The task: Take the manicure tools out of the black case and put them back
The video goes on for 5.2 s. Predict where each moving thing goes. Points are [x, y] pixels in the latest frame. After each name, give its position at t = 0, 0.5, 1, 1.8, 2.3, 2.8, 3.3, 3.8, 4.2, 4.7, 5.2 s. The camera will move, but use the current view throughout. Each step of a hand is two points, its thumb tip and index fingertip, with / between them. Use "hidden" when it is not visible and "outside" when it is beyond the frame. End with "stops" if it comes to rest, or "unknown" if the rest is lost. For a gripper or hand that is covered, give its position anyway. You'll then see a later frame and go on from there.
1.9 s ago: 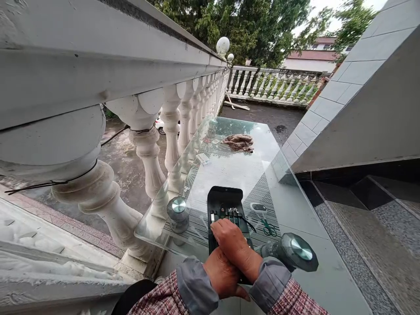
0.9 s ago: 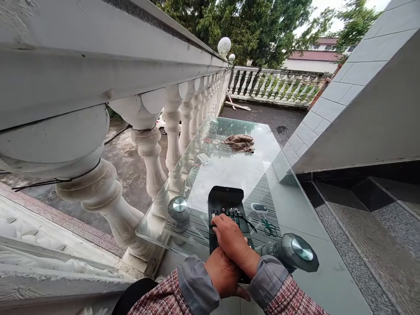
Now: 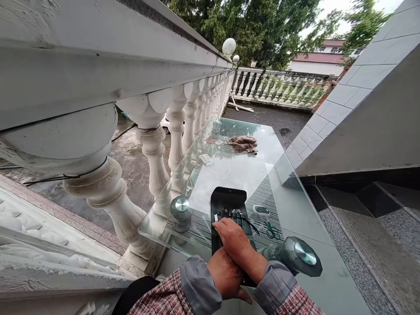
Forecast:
black manicure case: [231, 229] [232, 230] [232, 230] [235, 235] stops
silver nail clipper: [217, 218] [221, 222] [222, 221] [242, 216] [232, 222] [222, 227] [223, 223] [222, 220] [221, 215] stops
left hand: [250, 289]/[262, 257] [252, 291]/[261, 258] [253, 299]/[261, 254] [224, 248]/[219, 225] [226, 252]/[220, 228] [226, 252]/[222, 229] [226, 251]/[223, 228] [229, 254]/[225, 227] [229, 256]/[227, 226] [230, 251]/[225, 223] [230, 252]/[225, 223]
right hand: [219, 227]/[214, 228] [224, 232]/[218, 231] [226, 232]/[220, 225] [250, 223]/[245, 222] [230, 231]/[227, 232] [227, 236]/[225, 240] [227, 231]/[226, 237] [228, 223]/[227, 228] [260, 213]/[260, 209] [277, 229]/[277, 233] [276, 230]/[278, 235]

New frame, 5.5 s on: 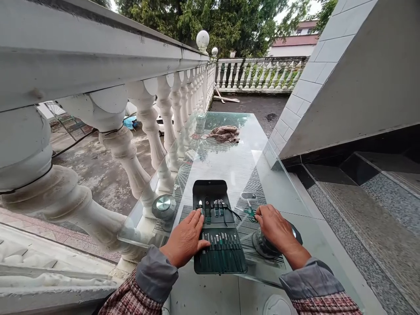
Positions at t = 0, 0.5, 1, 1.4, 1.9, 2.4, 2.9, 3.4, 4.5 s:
small green-handled scissors: [251, 212] [254, 214] [231, 217] [201, 224] [199, 226] [199, 225] [199, 225] [199, 221] [201, 220]
left hand: [210, 245]/[205, 218] [209, 244]/[204, 218] [214, 237]/[209, 230] [197, 225]/[194, 236] [195, 226]/[192, 234] [195, 222]/[192, 229] [198, 233]/[192, 225] [195, 228]/[192, 221] [197, 224]/[195, 219]
right hand: [258, 216]/[258, 218] [263, 217]/[262, 221] [232, 221]/[234, 227] [208, 231]/[205, 234] [205, 232]/[203, 238] [205, 228]/[204, 235] [215, 217]/[211, 214] [217, 225]/[213, 223] [215, 228]/[212, 229]

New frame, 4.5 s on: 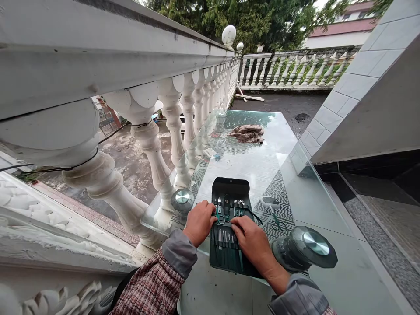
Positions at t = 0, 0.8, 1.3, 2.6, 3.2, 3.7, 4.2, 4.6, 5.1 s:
small green-handled scissors: [276, 221] [276, 221] [276, 221] [277, 255] [284, 271] [239, 222] [234, 217] stops
left hand: [215, 219]/[213, 214] [216, 219]/[213, 212] [216, 221]/[213, 213] [215, 220]/[216, 213] [212, 219]/[214, 212] [213, 221]/[213, 213] [214, 222]/[214, 215] [214, 224]/[215, 216] [223, 226]/[226, 220]
right hand: [234, 225]/[230, 226] [234, 226]/[230, 227] [235, 226]/[230, 228] [273, 276]/[275, 266] [288, 282]/[285, 279] [243, 232]/[241, 239] [235, 225]/[235, 232] [236, 221]/[236, 224] [239, 219]/[240, 221]

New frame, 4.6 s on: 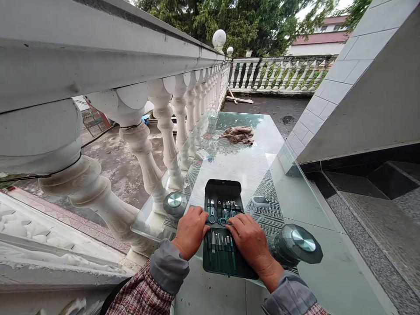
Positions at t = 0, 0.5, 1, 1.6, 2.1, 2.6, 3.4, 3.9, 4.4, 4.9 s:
black manicure case: [226, 227] [226, 228] [226, 228] [227, 228] [227, 227] [227, 229] [230, 239] stops
small green-handled scissors: [226, 218] [225, 217] [225, 215] [227, 218] [228, 217] [231, 229] stops
left hand: [207, 227]/[208, 219] [217, 230]/[218, 223] [226, 241]/[224, 225] [228, 245]/[225, 226] [229, 245]/[225, 223] [221, 229]/[219, 211] [205, 314]/[213, 293] outside/[199, 304] [202, 277]/[204, 260] [203, 275]/[206, 256]
right hand: [228, 224]/[229, 227] [232, 222]/[232, 223] [233, 223]/[228, 215] [242, 222]/[235, 220] [236, 229]/[230, 224] [278, 222]/[274, 206] outside outside [270, 260]/[260, 246] [255, 285]/[254, 272]

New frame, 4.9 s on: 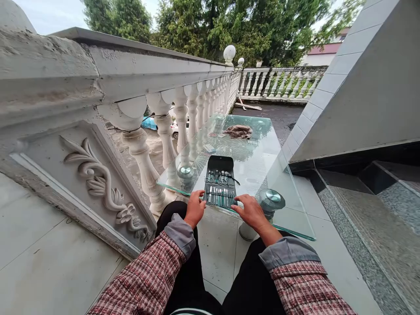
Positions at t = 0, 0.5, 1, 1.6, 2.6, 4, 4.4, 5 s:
black manicure case: [220, 183] [220, 189] [220, 190] [221, 194] [223, 193] [224, 195] stops
left hand: [202, 203]/[205, 193] [202, 211]/[203, 198] [215, 208]/[211, 208] [216, 214]/[211, 213] [231, 215]/[223, 206] [231, 218]/[222, 208] stops
right hand: [233, 206]/[234, 202] [239, 211]/[238, 205] [237, 200]/[231, 198] [238, 199]/[230, 198] [238, 199]/[232, 199] [233, 203]/[234, 206] [233, 205]/[233, 206] [234, 207]/[233, 207]

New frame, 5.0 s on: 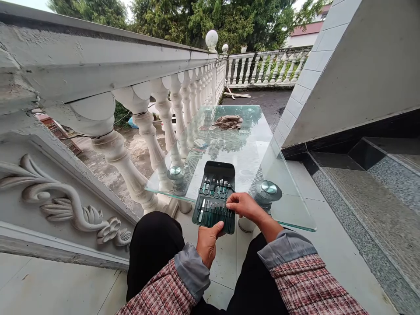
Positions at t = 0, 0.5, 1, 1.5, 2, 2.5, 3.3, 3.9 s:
thin green manicure tool: [230, 214] [230, 212] [229, 208] [230, 201] [253, 195] [252, 192] hidden hidden
thin green manicure tool: hidden hidden hidden [228, 218] [228, 218] [228, 218] [230, 215] [253, 195]
right hand: [228, 207]/[228, 207] [229, 206]/[229, 206] [228, 202]/[229, 202] [235, 191]/[238, 192] [256, 189]/[257, 189] [257, 186]/[254, 186] [233, 208]/[233, 210] [263, 187]/[263, 192]

